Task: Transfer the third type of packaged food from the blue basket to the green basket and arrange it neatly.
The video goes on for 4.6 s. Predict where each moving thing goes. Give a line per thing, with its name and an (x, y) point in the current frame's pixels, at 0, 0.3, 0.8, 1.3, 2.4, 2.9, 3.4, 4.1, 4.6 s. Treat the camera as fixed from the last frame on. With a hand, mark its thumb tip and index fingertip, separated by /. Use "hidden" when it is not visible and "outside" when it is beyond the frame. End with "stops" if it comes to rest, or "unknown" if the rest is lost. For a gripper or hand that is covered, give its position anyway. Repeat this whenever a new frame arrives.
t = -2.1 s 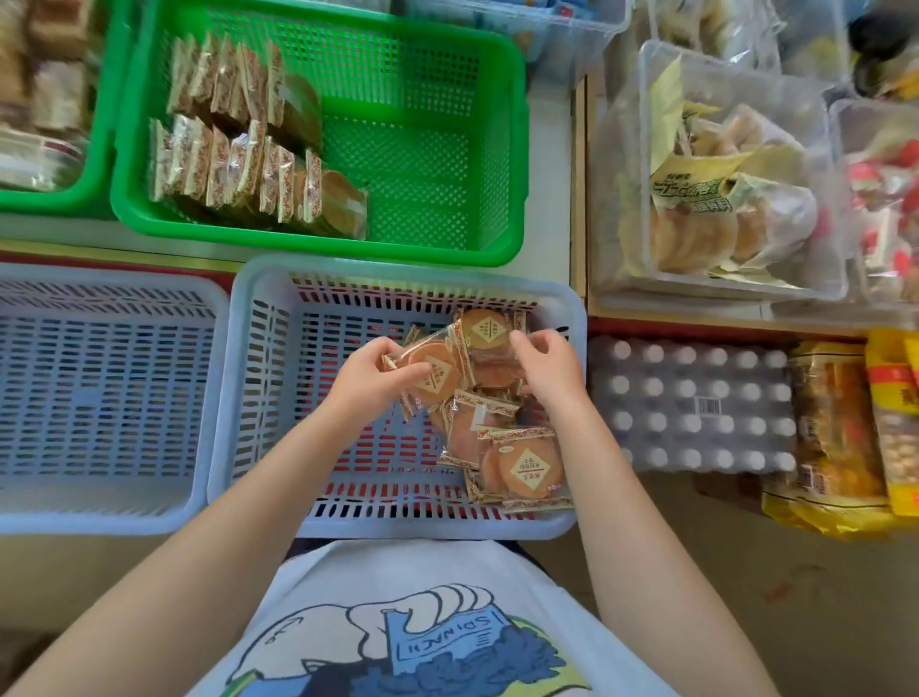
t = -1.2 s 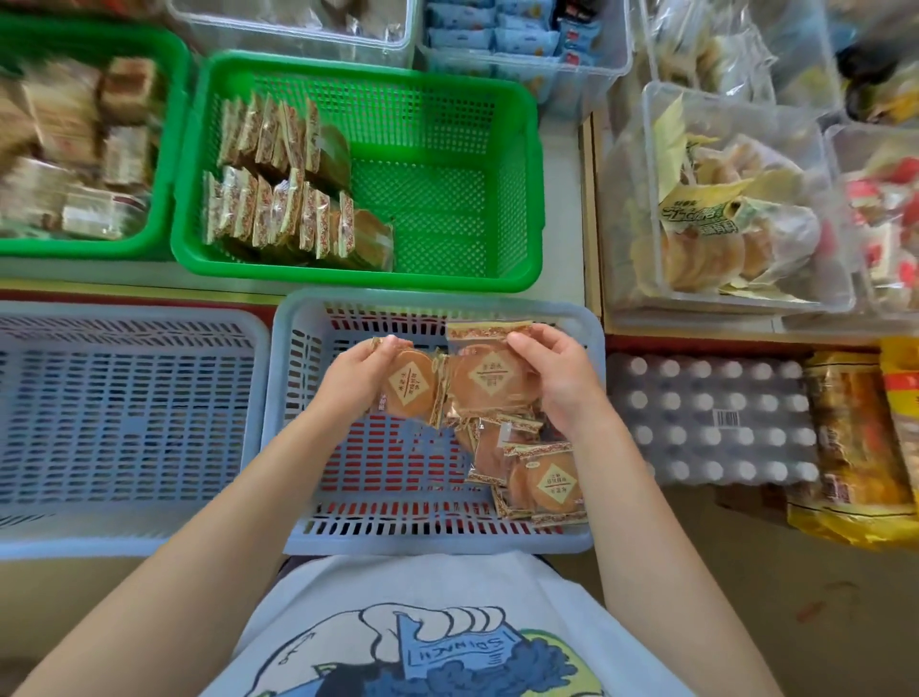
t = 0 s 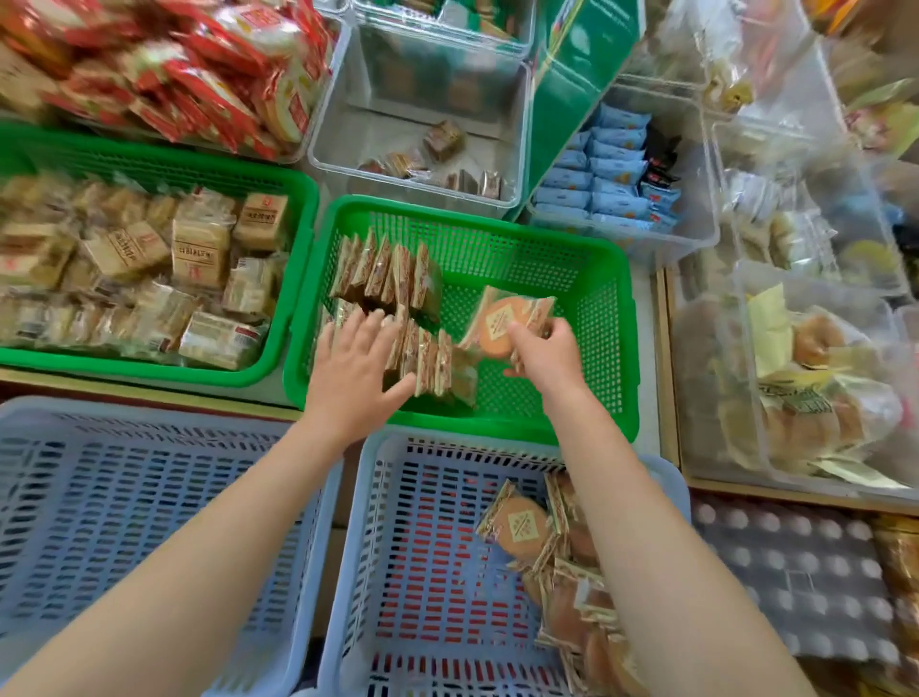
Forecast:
wrapped round brown pancake: (514, 325) (477, 286) (452, 278) (455, 291) stops
wrapped round brown pancake: (500, 325) (462, 291) (432, 277) stops
wrapped round brown pancake: (598, 654) (598, 654) (598, 654) (598, 654) (637, 632) (620, 628) (567, 622) (525, 629) (557, 631)
wrapped round brown pancake: (629, 664) (629, 664) (629, 664) (629, 664) (629, 664) (629, 664) (621, 670) (643, 677) (578, 633)
left hand: (412, 370)/(395, 320) (409, 375)/(393, 321) (410, 376)/(395, 322) (473, 487)/(473, 484) (577, 623)/(580, 624) (642, 643)/(626, 613) (580, 633)/(566, 610) (534, 629)/(528, 615) (591, 627)/(579, 606)
right hand: (511, 322)/(522, 324) (451, 291)/(484, 298) (425, 282)/(455, 294) (551, 484)/(562, 507) (635, 635)/(646, 587) (639, 622)/(629, 609) outside/(629, 620) (639, 655)/(671, 654) (602, 607)/(599, 596)

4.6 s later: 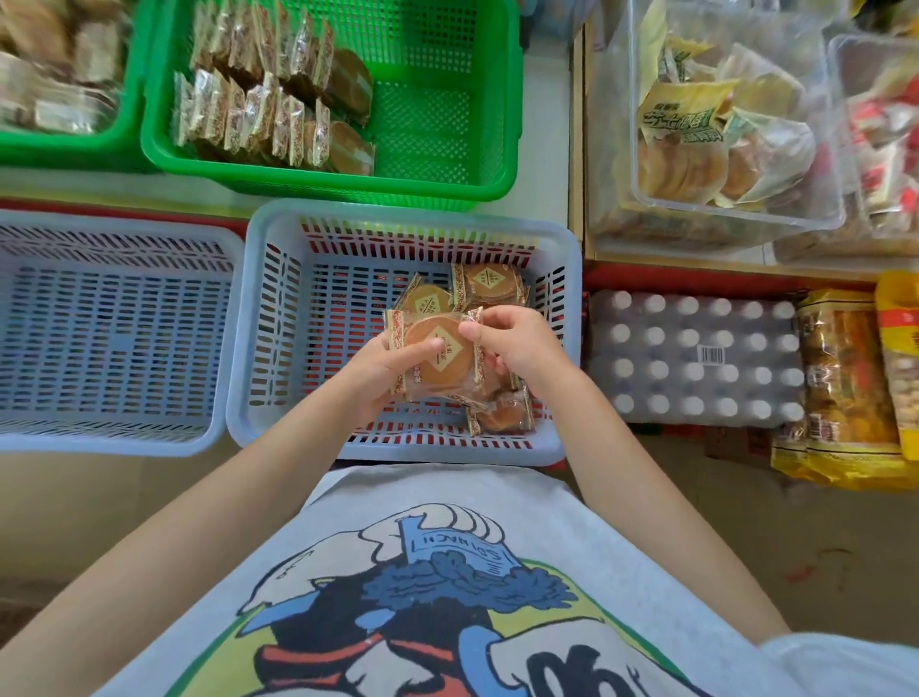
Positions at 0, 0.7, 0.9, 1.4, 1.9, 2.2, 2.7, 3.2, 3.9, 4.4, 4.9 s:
wrapped round brown pancake: (428, 356) (429, 129) (418, 111) (364, 132) (352, 134) stops
wrapped round brown pancake: (442, 351) (411, 127) (397, 120) (345, 125) (329, 124) stops
wrapped round brown pancake: (472, 366) (472, 366) (472, 366) (472, 366) (472, 366) (472, 366) (451, 354) (384, 331) (407, 274) (405, 70) (388, 51)
wrapped round brown pancake: (490, 282) (490, 282) (490, 282) (490, 282) (490, 282) (490, 282) (490, 282) (490, 281) (412, 250) (385, 71) (365, 44)
left hand: (443, 333)/(448, 334) (313, 190)/(288, 139) (306, 230)/(288, 149) (306, 233)/(286, 150) (293, 204)/(294, 187) (381, 321)/(379, 327) (442, 375)/(442, 352) (386, 333)/(381, 320) (415, 253)/(408, 245) (295, 150)/(274, 110) (297, 159)/(285, 130)
right hand: (461, 324)/(467, 325) (411, 120)/(456, 114) (379, 107)/(424, 103) (321, 114)/(389, 106) (382, 105)/(386, 138) (466, 316)/(483, 319) (467, 338)/(464, 337) (492, 289)/(502, 300) (430, 244)/(443, 226) (407, 77)/(423, 64) (352, 63)/(400, 60)

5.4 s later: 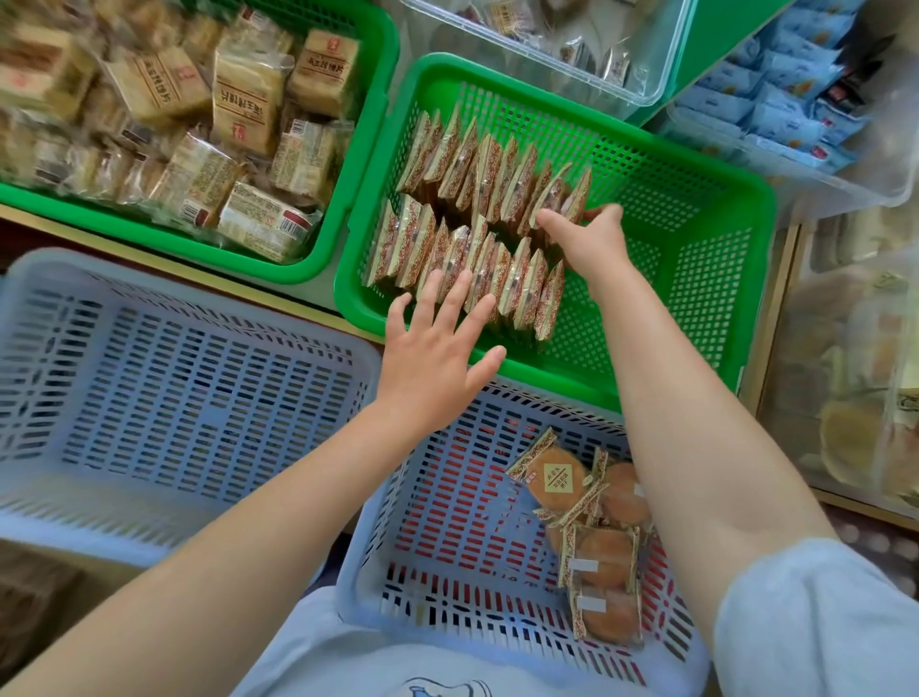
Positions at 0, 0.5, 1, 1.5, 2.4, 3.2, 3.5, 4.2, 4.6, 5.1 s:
wrapped round brown pancake: (576, 198) (570, 217) stops
wrapped round brown pancake: (602, 558) (602, 558) (597, 557) (595, 578) (517, 563) (628, 491) (640, 405) (578, 294) (588, 304) (586, 310)
wrapped round brown pancake: (609, 614) (609, 614) (609, 614) (609, 614) (600, 603) (646, 500) (639, 405) (559, 295) (572, 302) (570, 301)
wrapped round brown pancake: (556, 477) (556, 477) (556, 477) (556, 477) (556, 477) (556, 477) (556, 477) (556, 477) (556, 477) (533, 473)
left hand: (499, 344)/(485, 289) (497, 339)/(493, 298) (531, 518)/(522, 511) (592, 576)/(558, 529) (529, 560)/(525, 555) (670, 510)/(649, 470) (573, 385)/(528, 333) (496, 365)/(480, 318) (494, 355)/(487, 325) (538, 492)/(517, 433)
right hand: (539, 207)/(604, 208) (617, 299)/(612, 326) (596, 565)/(625, 516) (621, 590)/(613, 574) (591, 606)/(624, 570) (706, 503)/(664, 459) (673, 418)/(673, 406) (561, 295)/(584, 312) (585, 320)/(602, 331) (594, 528)/(624, 544)

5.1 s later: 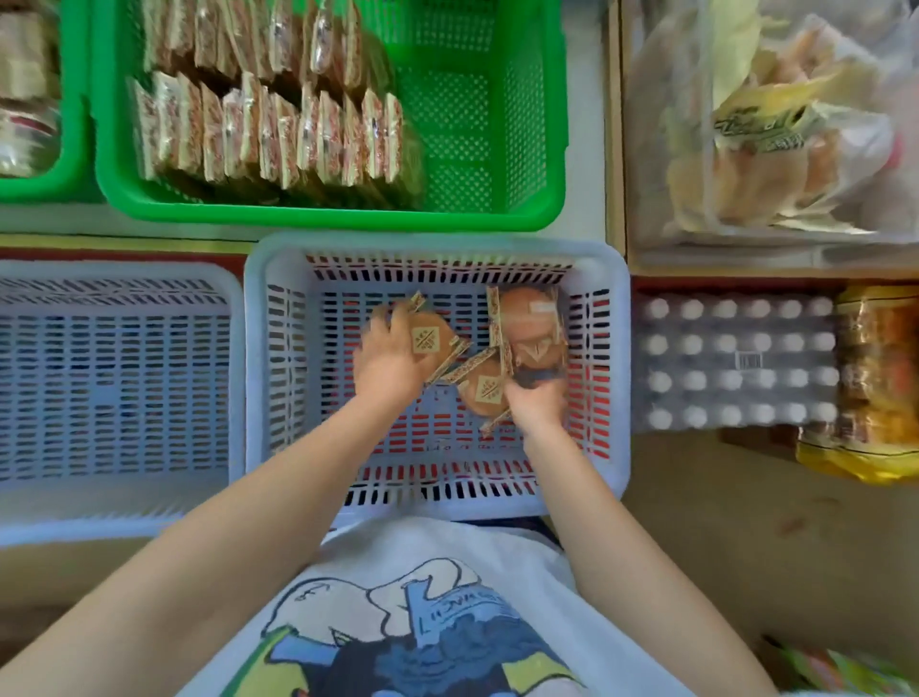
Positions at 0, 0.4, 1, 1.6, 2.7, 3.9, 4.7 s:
wrapped round brown pancake: (427, 339) (426, 350) (393, 379) (445, 299) (394, 45) stops
wrapped round brown pancake: (488, 388) (488, 386) (502, 401) (462, 317) (374, 43) (368, 36) (368, 36)
wrapped round brown pancake: (527, 313) (527, 313) (527, 313) (527, 313) (527, 313) (519, 311) (420, 258)
wrapped round brown pancake: (536, 348) (536, 348) (536, 348) (536, 348) (536, 348) (525, 337) (494, 277)
left hand: (436, 354)/(402, 307) (436, 357)/(407, 349) (400, 378)/(390, 365) (462, 271)/(474, 273) (345, 204)/(323, 166) (441, 362)/(440, 362) (430, 280)/(407, 253)
right hand: (504, 373)/(545, 383) (510, 388)/(545, 401) (489, 393)/(503, 387) (451, 301)/(472, 265) (356, 44)/(420, 37) (537, 305)/(523, 341) (480, 308)/(488, 266)

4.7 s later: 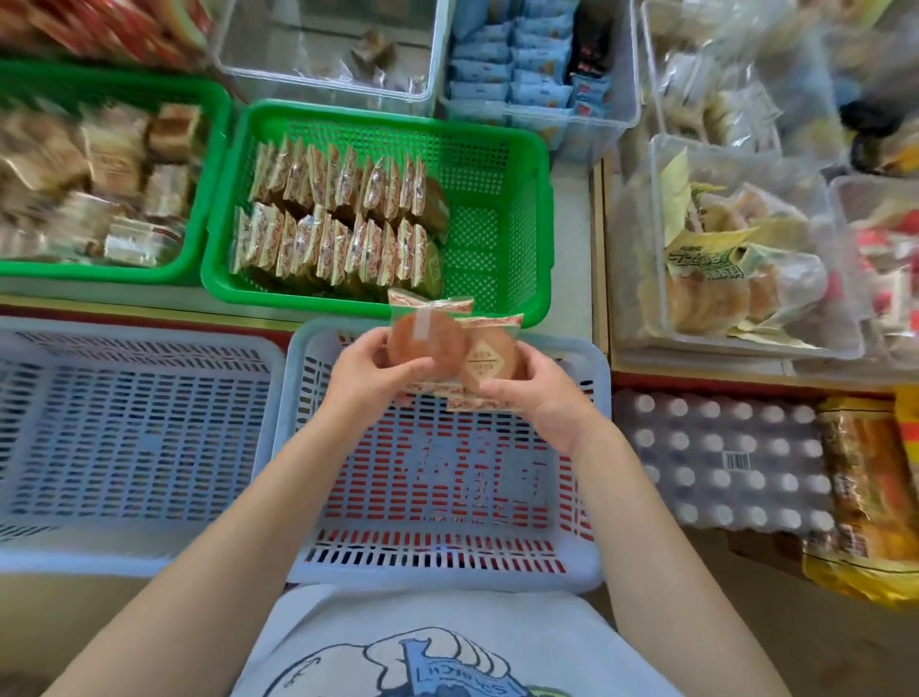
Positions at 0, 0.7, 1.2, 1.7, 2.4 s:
wrapped round brown pancake: (428, 342) (327, 251) (428, 203) (441, 202) (437, 189)
wrapped round brown pancake: (484, 361) (431, 252) (417, 235) stops
left hand: (433, 359)/(417, 338) (311, 241)/(305, 243) (394, 218)/(380, 198) (376, 285)/(365, 252) (377, 285)/(365, 251)
right hand: (469, 383)/(481, 352) (423, 237)/(448, 256) (434, 198)/(433, 196) (434, 208)/(438, 207) (425, 179)/(442, 197)

